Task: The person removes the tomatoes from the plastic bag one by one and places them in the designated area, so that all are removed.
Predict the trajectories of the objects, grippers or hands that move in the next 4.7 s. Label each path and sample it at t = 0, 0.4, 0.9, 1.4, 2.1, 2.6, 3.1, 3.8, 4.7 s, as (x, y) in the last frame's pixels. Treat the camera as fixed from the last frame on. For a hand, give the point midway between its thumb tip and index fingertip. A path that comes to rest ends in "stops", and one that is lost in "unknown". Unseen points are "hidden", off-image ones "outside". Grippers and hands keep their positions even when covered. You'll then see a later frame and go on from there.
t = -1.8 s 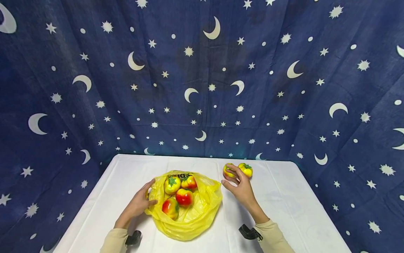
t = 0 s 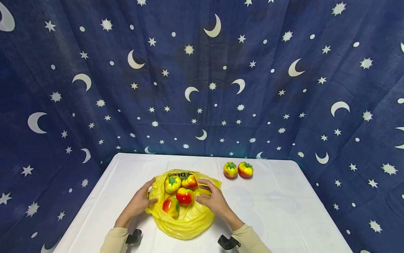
red and yellow tomato: (184, 197) (184, 197) (184, 197) (185, 196) (185, 197) (185, 198) (186, 196) (187, 193) (200, 186)
right hand: (197, 190) (194, 191) (191, 194) (188, 194) (186, 196) (185, 197) (186, 196) (187, 192) (199, 185)

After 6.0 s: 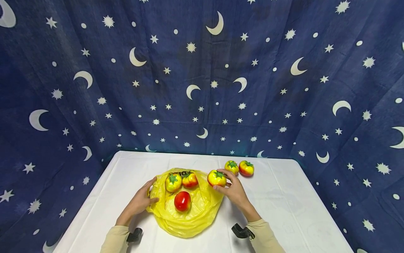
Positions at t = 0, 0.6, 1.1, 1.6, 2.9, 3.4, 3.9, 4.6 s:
red and yellow tomato: (217, 179) (227, 176) (235, 173) (241, 170) (258, 168) (262, 169) (264, 170) (263, 172)
right hand: (217, 179) (227, 176) (235, 173) (240, 170) (258, 167) (264, 168) (266, 170) (265, 172)

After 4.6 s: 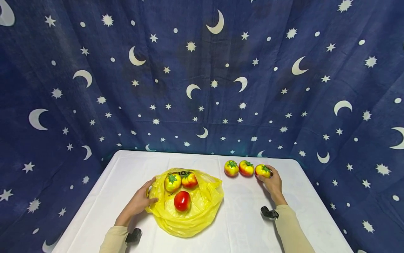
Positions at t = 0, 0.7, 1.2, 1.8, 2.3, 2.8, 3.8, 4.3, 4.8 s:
right hand: (266, 172) (266, 170) (266, 171) (267, 164) (257, 162) (247, 163) (222, 178) (208, 188) (200, 197)

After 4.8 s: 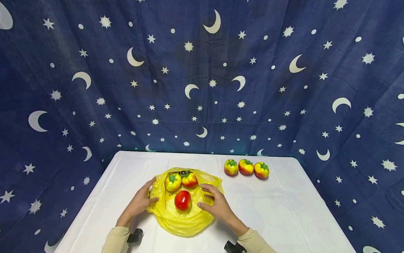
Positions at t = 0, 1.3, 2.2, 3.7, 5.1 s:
red and yellow tomato: (183, 200) (183, 201) (183, 200) (189, 189) (207, 182)
right hand: (199, 196) (187, 201) (185, 201) (191, 188) (208, 181)

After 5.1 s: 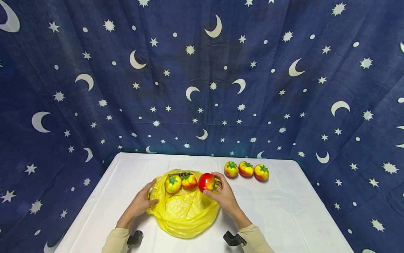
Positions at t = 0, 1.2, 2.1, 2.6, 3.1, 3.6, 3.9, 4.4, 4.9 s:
red and yellow tomato: (208, 183) (219, 181) (227, 180) (229, 181) (230, 181) stops
right hand: (209, 183) (220, 179) (228, 179) (231, 180) (231, 181) (233, 181) stops

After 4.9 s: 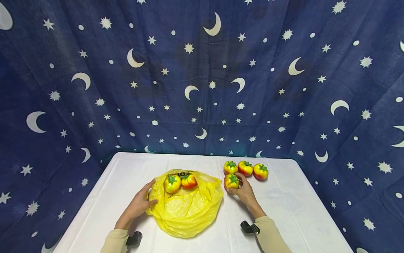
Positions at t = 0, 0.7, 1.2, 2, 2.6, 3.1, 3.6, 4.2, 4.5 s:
right hand: (233, 182) (236, 178) (236, 172) (220, 175) (203, 179) (196, 178) (191, 179) stops

